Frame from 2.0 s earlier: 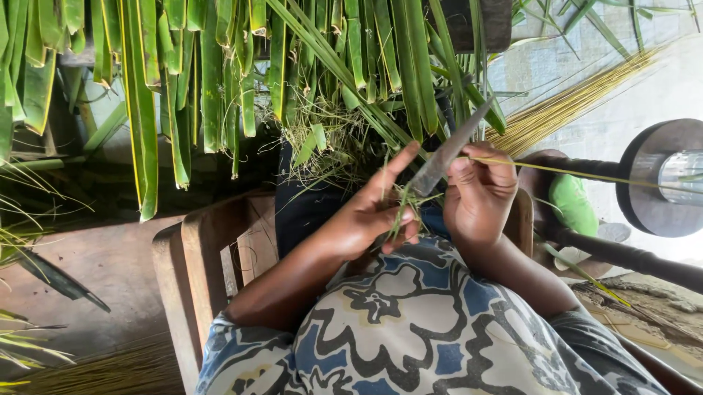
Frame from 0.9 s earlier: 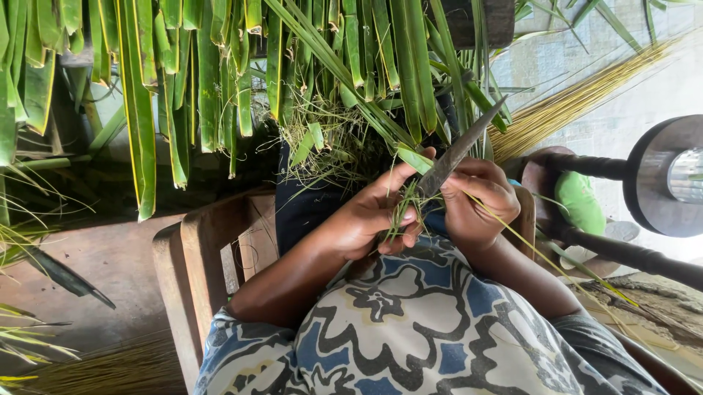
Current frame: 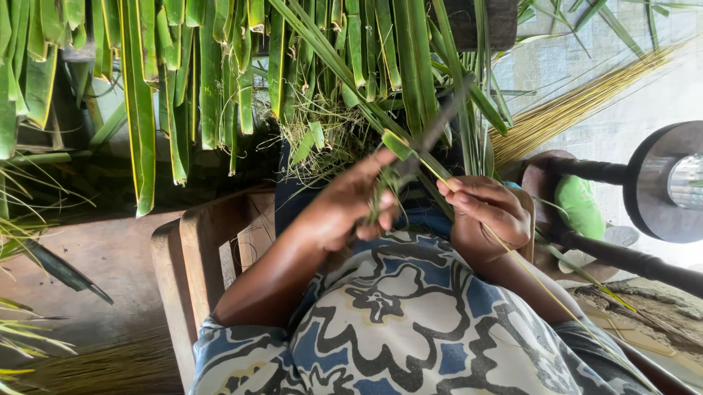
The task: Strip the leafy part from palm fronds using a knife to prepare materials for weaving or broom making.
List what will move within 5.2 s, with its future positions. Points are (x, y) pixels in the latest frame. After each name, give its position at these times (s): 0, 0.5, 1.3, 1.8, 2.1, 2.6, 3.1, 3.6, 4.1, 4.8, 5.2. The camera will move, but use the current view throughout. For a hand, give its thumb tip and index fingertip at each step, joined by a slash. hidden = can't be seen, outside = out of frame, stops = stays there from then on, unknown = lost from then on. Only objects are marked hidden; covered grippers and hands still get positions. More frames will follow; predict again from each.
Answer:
knife with pointed steel blade: (410, 163) (384, 143) (415, 173) (359, 128) (424, 181) (380, 150) (410, 170) (411, 171) (385, 152) (404, 168) (398, 165)
thin palm leaf midrib: (516, 260) (508, 265) (514, 266) (511, 250) (510, 251) (510, 251) (534, 220) (537, 217) (535, 222) (527, 236) (528, 224)
left hand: (389, 199)/(401, 150) (376, 169)/(381, 127) (391, 204)/(410, 159) (360, 155)/(363, 109) (400, 214)/(423, 166) (373, 179)/(382, 131) (396, 201)/(404, 139) (395, 205)/(406, 146) (381, 183)/(375, 128) (398, 203)/(392, 142) (392, 197)/(393, 140)
right hand: (440, 191)/(453, 197) (437, 195)/(449, 201) (441, 196)/(454, 202) (445, 186)/(457, 193) (437, 184)/(451, 192) (441, 191)/(453, 201) (467, 180)/(476, 181) (474, 183)/(480, 182) (456, 183)/(464, 182) (442, 185)/(457, 190) (455, 181)/(465, 184)

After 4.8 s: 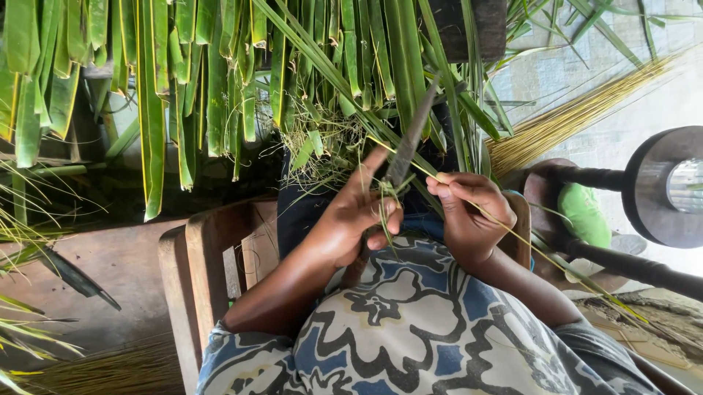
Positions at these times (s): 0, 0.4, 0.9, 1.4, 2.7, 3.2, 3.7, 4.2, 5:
knife with pointed steel blade: (398, 171) (391, 168) (373, 162) (351, 157) (380, 176) (395, 187) (381, 177) (308, 136) (232, 122)
thin palm leaf midrib: (516, 235) (518, 223) (514, 223) (516, 214) (352, 113) (335, 99) (330, 97) (299, 111) (346, 97)
left hand: (391, 204)/(387, 147) (386, 199)/(387, 145) (370, 189)/(366, 130) (354, 183)/(344, 134) (369, 201)/(382, 155) (378, 213)/(396, 166) (368, 203)/(382, 153) (305, 174)/(302, 123) (249, 143)/(215, 90)
right hand: (434, 187)/(449, 192) (448, 183)/(457, 186) (441, 184)/(453, 186) (449, 186)/(459, 187) (417, 197)/(409, 205) (419, 195)/(413, 204) (419, 201)/(415, 197) (476, 214)/(470, 207) (653, 190)/(650, 185)

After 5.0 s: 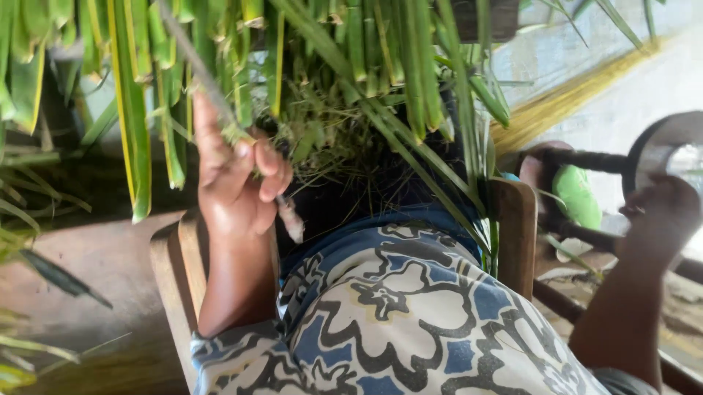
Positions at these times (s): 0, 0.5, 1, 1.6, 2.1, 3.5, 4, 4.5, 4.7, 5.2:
knife with pointed steel blade: (228, 123) (443, 210) (412, 176) (426, 182) (366, 147) (376, 185) (372, 182) (387, 175) (404, 162) (403, 168)
thin palm leaf midrib: (349, 90) (398, 78) (356, 82) (373, 78) (561, 158) hidden hidden hidden hidden hidden
left hand: (249, 146)/(207, 87) (424, 232)/(454, 181) (395, 203)/(412, 149) (406, 208)/(428, 160) (364, 174)/(362, 119) (381, 187)/(366, 177) (374, 190)/(368, 189) (388, 181)/(380, 169) (404, 173)/(395, 145) (381, 196)/(385, 151)
right hand: (658, 182)/(656, 178) (469, 196)/(450, 200) (459, 203)/(442, 204) (468, 205)/(452, 203) (549, 183)/(542, 176) unknown

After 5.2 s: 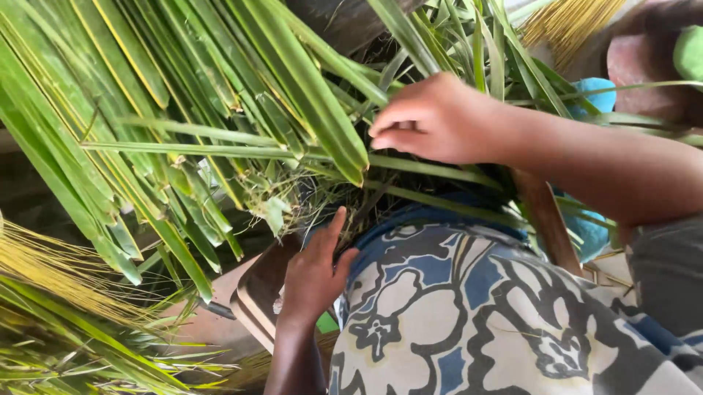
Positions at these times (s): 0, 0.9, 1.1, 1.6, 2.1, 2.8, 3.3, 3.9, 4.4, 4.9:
knife with pointed steel blade: (369, 213) (328, 276) (361, 292) (355, 274) (371, 299) (359, 256) (344, 232) (362, 248) (320, 231) (324, 229)
long green palm leaflet: (291, 66) (323, 117) (212, 174) (160, 230) (192, 317) (230, 159) (281, 154) (286, 158) (285, 175) (269, 157)
left hand: (354, 251)/(341, 209) (320, 297)/(317, 248) (350, 310)/(348, 263) (348, 295)/(354, 246) (346, 303)/(358, 286) (347, 276)/(341, 244) (341, 268)/(326, 227) (355, 280)/(352, 240) (322, 264)/(313, 224) (329, 256)/(312, 222)
right hand: (374, 144)/(372, 143) (390, 231)/(396, 215) (389, 265)/(376, 247) (359, 269)/(359, 264) (372, 274)/(377, 295) (368, 249)/(384, 268) (346, 269)/(341, 256) (367, 263)/(383, 278) (379, 280)/(396, 293) (335, 358)/(321, 258)

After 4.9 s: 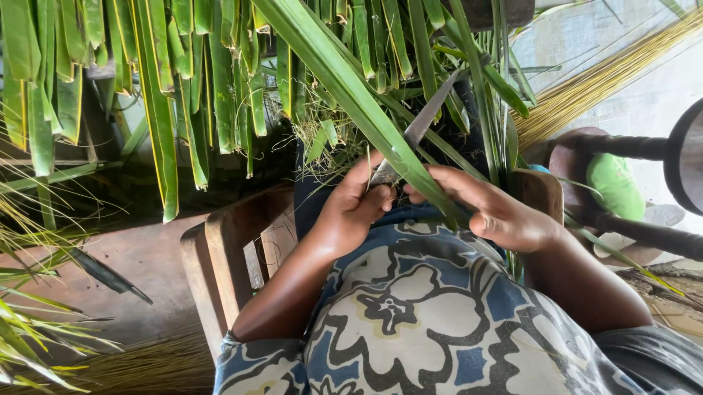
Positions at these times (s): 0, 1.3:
knife with pointed steel blade: (398, 157) (425, 165)
long green palm leaflet: (343, 82) (348, 58)
left hand: (385, 189)/(390, 146) (406, 197)/(416, 151)
right hand: (478, 227)/(414, 168) (445, 180)/(438, 189)

